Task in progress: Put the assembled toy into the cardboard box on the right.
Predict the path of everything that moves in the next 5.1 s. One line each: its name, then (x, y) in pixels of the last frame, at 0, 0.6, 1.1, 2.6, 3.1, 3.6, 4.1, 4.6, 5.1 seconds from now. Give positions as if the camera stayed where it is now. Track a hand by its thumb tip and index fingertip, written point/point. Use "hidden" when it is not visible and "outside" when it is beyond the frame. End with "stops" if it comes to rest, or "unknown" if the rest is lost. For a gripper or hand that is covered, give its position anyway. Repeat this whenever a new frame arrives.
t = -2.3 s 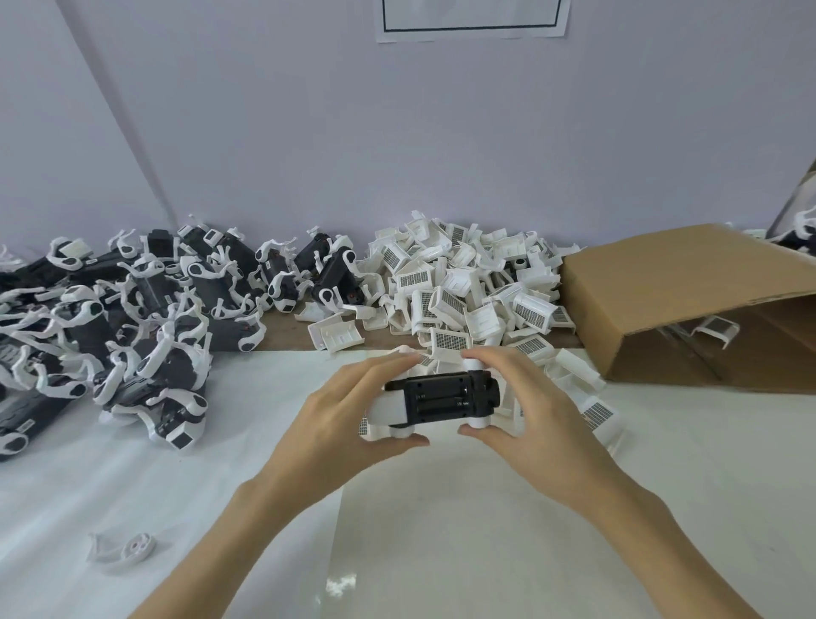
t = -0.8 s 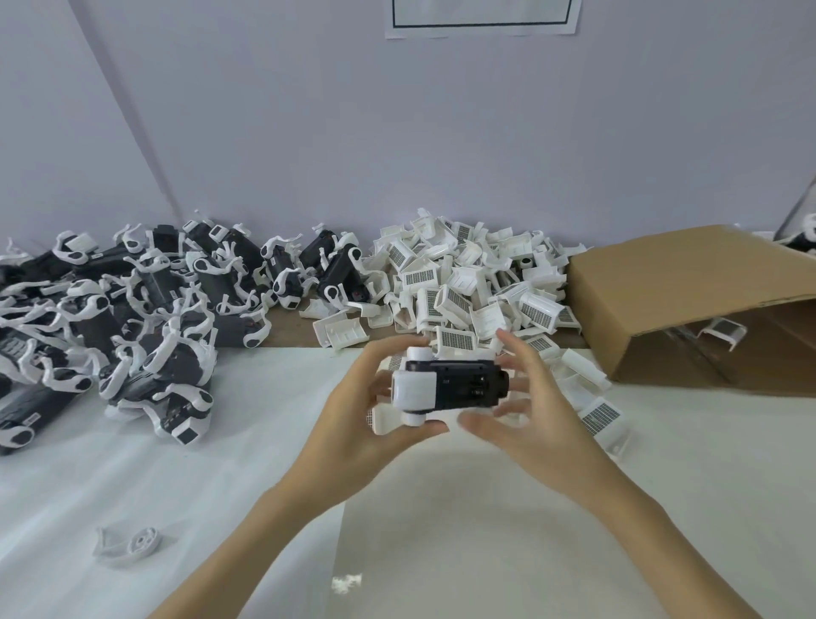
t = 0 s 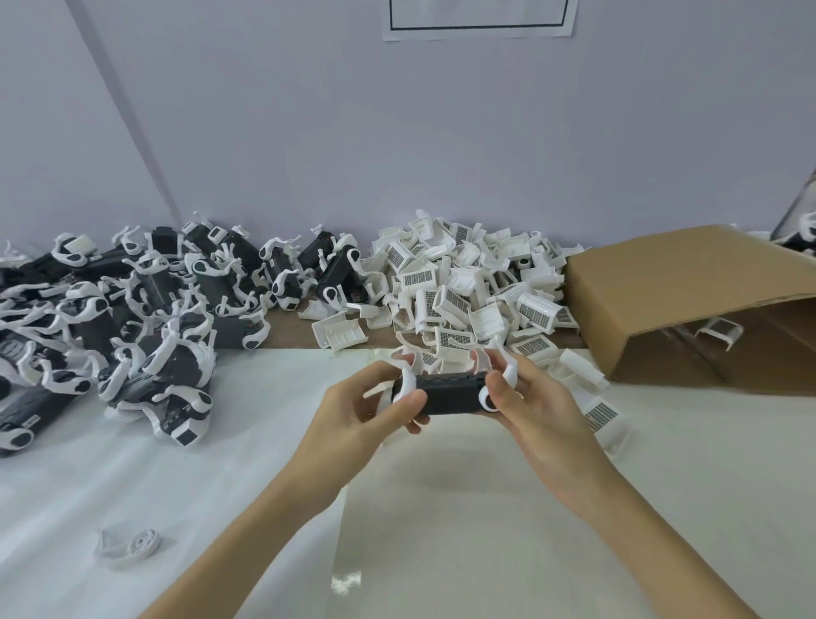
black and white robot dog toy: (451, 392) (457, 392) (453, 394) (418, 386) (402, 375) (443, 414) (445, 413) (437, 420) (448, 423)
white plastic cover with grille: hidden hidden (559, 409) (559, 409) (556, 414) (519, 389) (502, 373) (451, 412) (459, 409)
left hand: (425, 389)/(427, 374) (414, 424)/(420, 349) (449, 406)/(437, 382) (398, 370)/(391, 357) (383, 361)/(370, 372) (433, 399)/(405, 397) (415, 398)/(413, 402) (427, 415)/(421, 405) (462, 439)/(465, 384)
right hand: (485, 368)/(469, 350) (496, 365)/(471, 378) (478, 399)/(458, 376) (436, 419)/(448, 364) (532, 438)/(527, 403) (519, 364)/(506, 356) (497, 390)/(488, 350) (427, 438)/(426, 371) (471, 463)/(451, 390)

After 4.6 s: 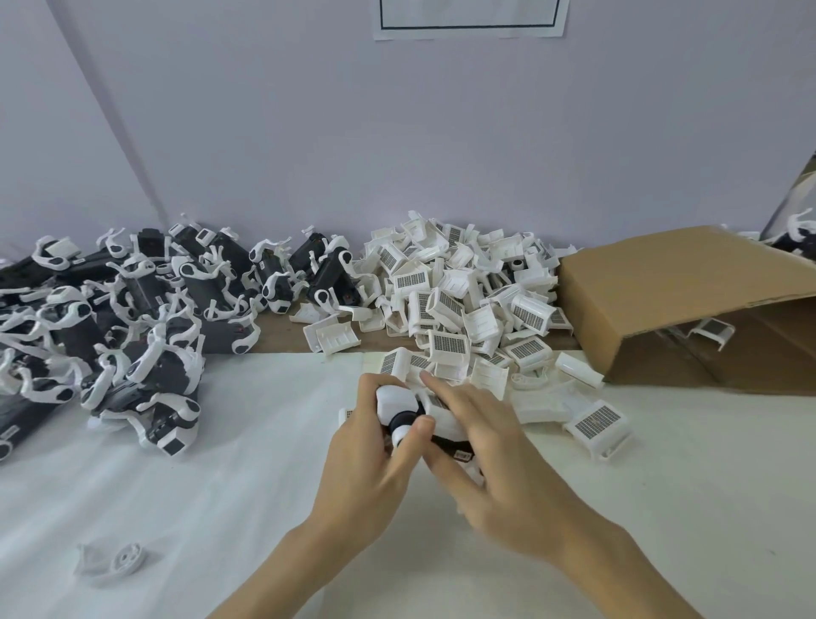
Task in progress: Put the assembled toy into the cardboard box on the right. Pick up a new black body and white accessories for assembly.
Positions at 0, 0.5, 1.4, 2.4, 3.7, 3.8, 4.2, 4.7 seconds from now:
black and white robot dog toy: (431, 428) (442, 429) (441, 433) (443, 446) (428, 420) (428, 412) (429, 406) hidden
white plastic cover with grille: (445, 419) (454, 415) (450, 418) (461, 436) (432, 410) (432, 401) (435, 392) hidden
left hand: (421, 423)/(415, 412) (457, 446)/(459, 389) (447, 450)/(447, 402) (446, 456)/(470, 419) (436, 422)/(419, 396) (425, 406)/(413, 392) (405, 372)/(402, 391) (350, 355)/(384, 381)
right hand: (421, 446)/(419, 376) (466, 469)/(445, 395) (451, 466)/(443, 408) (466, 417)/(437, 414) (444, 421)/(452, 346) (437, 437)/(443, 349) (435, 434)/(434, 368) unknown

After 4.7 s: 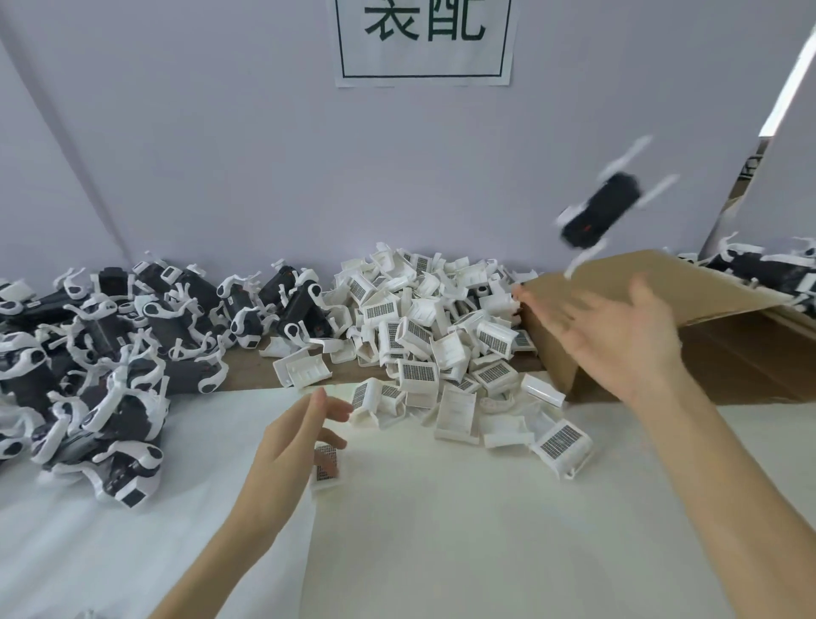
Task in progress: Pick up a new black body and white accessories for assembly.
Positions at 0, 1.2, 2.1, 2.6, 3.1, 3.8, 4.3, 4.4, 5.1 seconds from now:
black and white robot dog toy: (301, 309) (311, 324) (429, 414) (413, 409) (409, 422) (410, 400) (411, 394) (416, 407) (417, 418)
left hand: (318, 391)/(353, 415) (323, 350)/(299, 323) (405, 424)/(365, 372) (384, 410)/(387, 387) (355, 382)/(390, 399) (381, 409)/(375, 381) (393, 437)/(377, 364) (402, 451)/(383, 365) (403, 421)/(380, 397)

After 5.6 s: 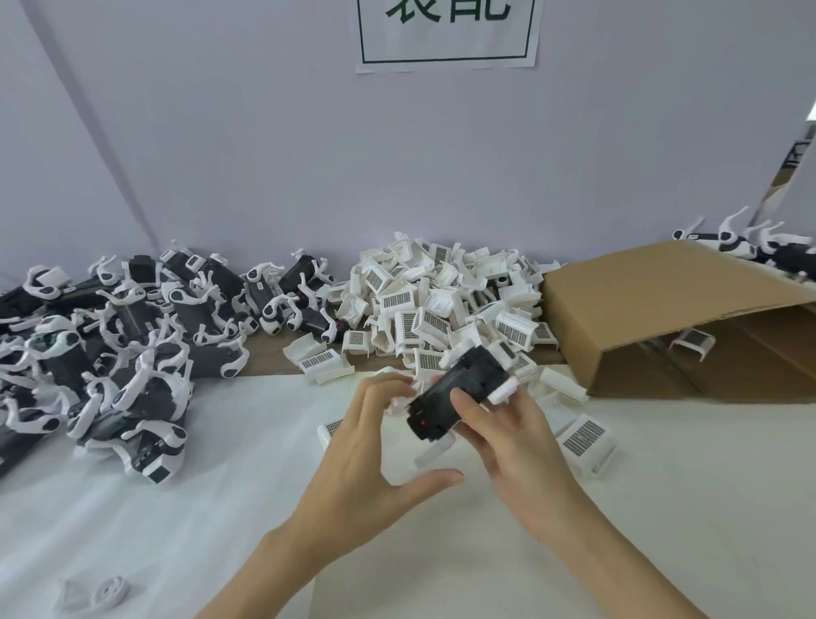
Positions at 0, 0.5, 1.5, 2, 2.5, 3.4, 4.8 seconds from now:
black and white robot dog toy: (456, 393) (441, 418) (418, 400) (418, 410) (357, 422) (364, 392) (417, 440)
white plastic cover with grille: hidden hidden hidden hidden (515, 427) (521, 423) (493, 411)
left hand: (456, 465)/(415, 393) (397, 388)/(412, 395) (394, 407)/(390, 375) (378, 378)/(396, 395) (272, 347)/(331, 386) (349, 370)/(340, 389) (411, 407)/(396, 415)
right hand: (451, 396)/(453, 363) (427, 438)/(422, 377) (446, 416)/(472, 341) (444, 406)/(451, 359) (385, 471)/(391, 387) (510, 431)/(504, 412) (492, 377)/(459, 391)

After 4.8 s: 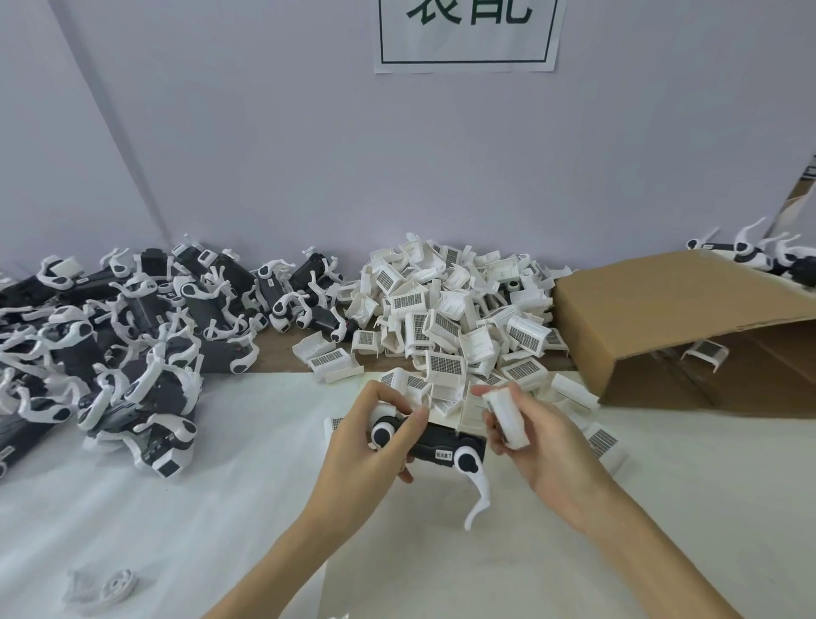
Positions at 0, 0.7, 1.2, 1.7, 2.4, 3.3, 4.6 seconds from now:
black and white robot dog toy: (430, 443) (431, 444) (426, 440) (434, 427) (436, 421) (429, 442) (430, 437)
white plastic cover with grille: (506, 416) (490, 411) (429, 420) (438, 411) (452, 417) (436, 446) (434, 426)
left hand: (425, 409)/(408, 417) (381, 390)/(406, 415) (387, 387)/(407, 397) (439, 429)/(431, 393) (437, 439)/(436, 385) (423, 409)/(421, 386) (426, 446)/(432, 411)
right hand: (505, 382)/(472, 395) (499, 387)/(467, 375) (426, 456)/(412, 393) (436, 446)/(449, 380) (463, 416)/(458, 367) (440, 432)/(455, 368) (437, 455)/(440, 374)

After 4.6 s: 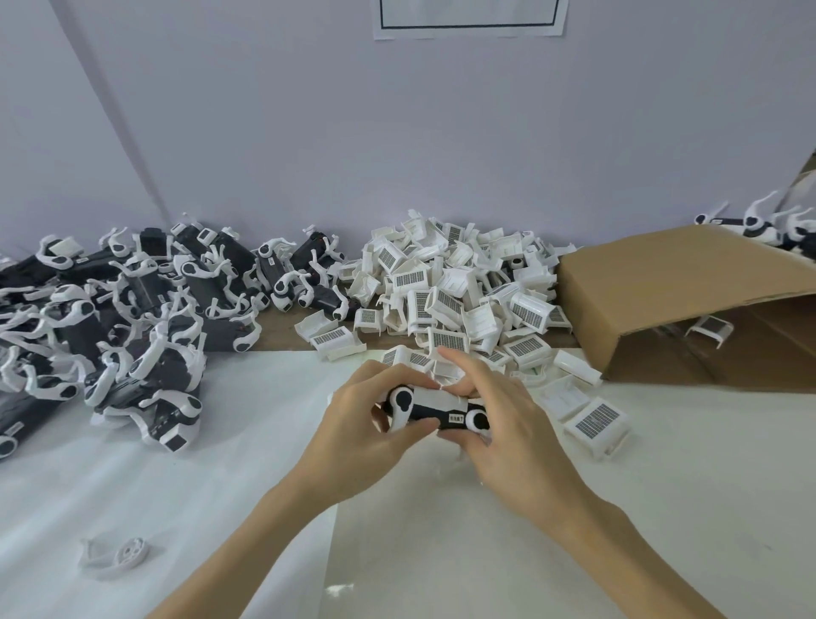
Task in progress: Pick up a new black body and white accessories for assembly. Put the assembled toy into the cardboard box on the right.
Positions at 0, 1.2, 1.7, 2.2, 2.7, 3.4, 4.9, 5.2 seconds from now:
black and white robot dog toy: (433, 411) (430, 395) (461, 407) (463, 420) (429, 383) (800, 198) hidden hidden
white plastic cover with grille: (437, 400) (439, 401) (471, 399) (453, 386) (437, 375) hidden hidden hidden
black and white robot dog toy: (326, 297) (326, 297) (326, 297) (326, 297) (326, 297) (326, 297) (463, 386) (466, 385)
left hand: (430, 419)/(436, 386) (430, 400)/(410, 374) (434, 390)/(440, 381) (478, 439)/(460, 381) (396, 367)/(413, 380) (367, 362)/(380, 366) (435, 384)/(407, 359) (429, 373)/(403, 340)
right hand: (440, 428)/(444, 349) (440, 410)/(458, 339) (491, 372)/(462, 357) (462, 434)/(440, 364) (457, 398)/(444, 365) (620, 267)/(559, 273) (497, 342)/(477, 344) (502, 348)/(497, 339)

